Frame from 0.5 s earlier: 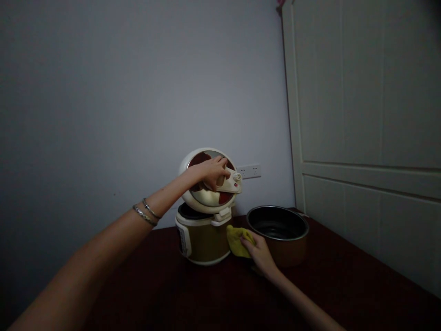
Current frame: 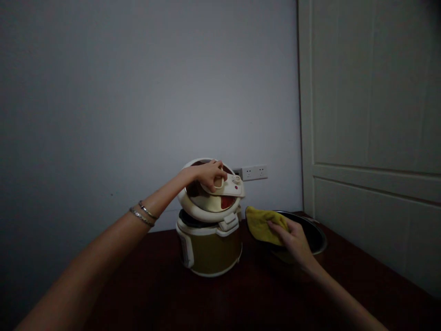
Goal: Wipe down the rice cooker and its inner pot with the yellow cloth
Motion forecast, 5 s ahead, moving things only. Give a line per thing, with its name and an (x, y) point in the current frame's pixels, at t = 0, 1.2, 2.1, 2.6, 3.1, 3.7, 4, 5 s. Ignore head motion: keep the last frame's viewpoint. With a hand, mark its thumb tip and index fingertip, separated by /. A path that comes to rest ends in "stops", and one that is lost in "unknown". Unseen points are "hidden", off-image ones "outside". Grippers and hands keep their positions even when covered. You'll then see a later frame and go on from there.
yellow cloth: (265, 225) (257, 194) (206, 209) (207, 216) (183, 209) (227, 216) (231, 220) (216, 253)
white and brown rice cooker lid: (210, 190) (208, 204) stops
left hand: (214, 191)/(225, 182) (205, 200)/(212, 194) (202, 197)/(212, 185) (169, 209)/(172, 208) (161, 213)/(164, 212) (179, 209)/(182, 206) (183, 210)/(188, 209) (188, 212)/(192, 213)
right hand: (267, 222)/(264, 222) (255, 186)/(253, 188) (200, 223)/(190, 214) (206, 234)/(190, 227) (172, 227)/(173, 222) (232, 231)/(220, 215) (231, 239)/(220, 221) (215, 267)/(204, 256)

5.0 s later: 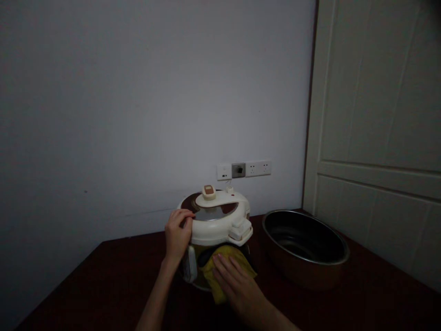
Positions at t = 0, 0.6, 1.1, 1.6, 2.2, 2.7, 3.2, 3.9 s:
yellow cloth: (225, 267) (260, 205) (231, 184) (238, 189) (238, 193) (219, 190) (218, 186) (227, 200)
right hand: (225, 285)/(211, 271) (265, 188)/(262, 199) (227, 181)/(226, 188) (238, 191)/(233, 191) (233, 201)/(232, 192) (218, 194)/(223, 200) (217, 189)/(221, 195) (232, 204)/(233, 211)

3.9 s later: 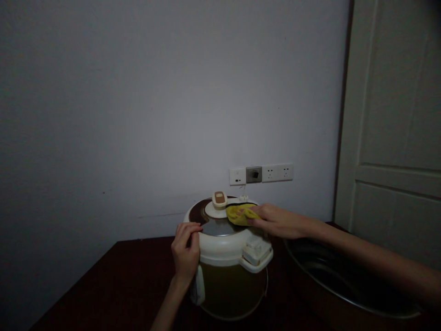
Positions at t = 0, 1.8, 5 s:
yellow cloth: (241, 213) (260, 211) (193, 216)
left hand: (195, 231)/(202, 232) (195, 231)/(202, 232) (188, 219)/(189, 210)
right hand: (248, 219)/(249, 227) (257, 206)/(249, 210) unknown

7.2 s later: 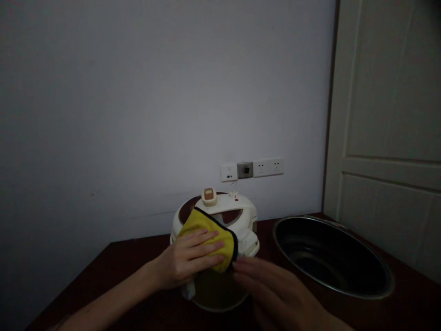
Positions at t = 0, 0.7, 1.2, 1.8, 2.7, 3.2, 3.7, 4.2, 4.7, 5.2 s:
yellow cloth: (209, 238) (193, 193) (228, 192) (202, 190) (186, 203) (210, 232) (230, 233) (230, 214) (211, 198) (207, 202)
left hand: (205, 267)/(225, 260) (202, 192)/(204, 193) (233, 191)/(230, 193) (206, 189)/(207, 192) (182, 202)/(187, 202) (223, 244)/(226, 222) (227, 215)/(239, 230) (187, 193)/(189, 191) (184, 209)/(187, 201) (184, 211)/(189, 204)
right hand: (257, 300)/(233, 284) (249, 261)/(237, 249) unknown

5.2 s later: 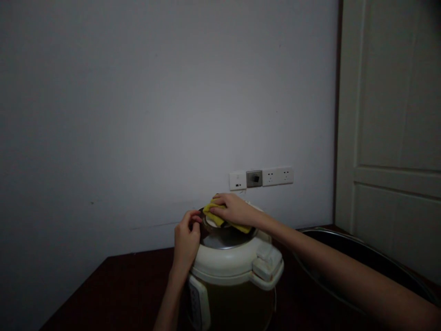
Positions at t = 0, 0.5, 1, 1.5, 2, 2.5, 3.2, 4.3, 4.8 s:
yellow cloth: (222, 212) (220, 206) (241, 220) (235, 222) (223, 224) (220, 217) (263, 192) (265, 216) (261, 209)
left hand: (196, 222)/(201, 214) (196, 224)/(201, 217) (197, 222)/(201, 217) (195, 222)/(200, 218) (183, 225)/(183, 223) (174, 227)/(172, 225) (188, 224)/(192, 224) (193, 224)/(198, 225) (193, 223)/(198, 225)
right hand: (211, 210)/(211, 215) (209, 198)/(212, 206) (236, 219)/(228, 216) (235, 228)/(232, 229) (194, 235)/(198, 236) (192, 221)/(194, 219) (256, 184)/(256, 192) (256, 203)/(251, 205) (254, 203)/(251, 210)

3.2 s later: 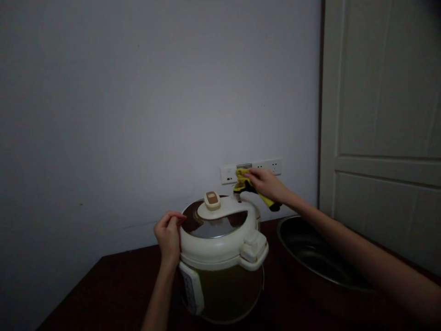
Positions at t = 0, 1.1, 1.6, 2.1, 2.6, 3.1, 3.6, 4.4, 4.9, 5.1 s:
yellow cloth: (249, 184) (253, 206) (250, 201) (256, 202) (224, 195) (228, 206) (225, 200) (214, 226) (211, 233) (199, 232)
left hand: (179, 218)/(183, 218) (183, 217)/(189, 219) (183, 217)/(189, 219) (183, 218)/(189, 219) (182, 218)/(189, 220) (182, 218)/(189, 220) (182, 218)/(189, 220) (175, 219)/(178, 219) (221, 227)/(207, 216) (207, 231)/(192, 221)
right hand: (243, 177)/(243, 184) (245, 195)/(240, 197) (243, 195)/(241, 201) (253, 193)/(246, 194) (219, 196)/(219, 201) (226, 209)/(222, 212) (224, 200)/(225, 206) (196, 240)/(188, 235) (231, 203)/(219, 182) (262, 210)/(247, 196)

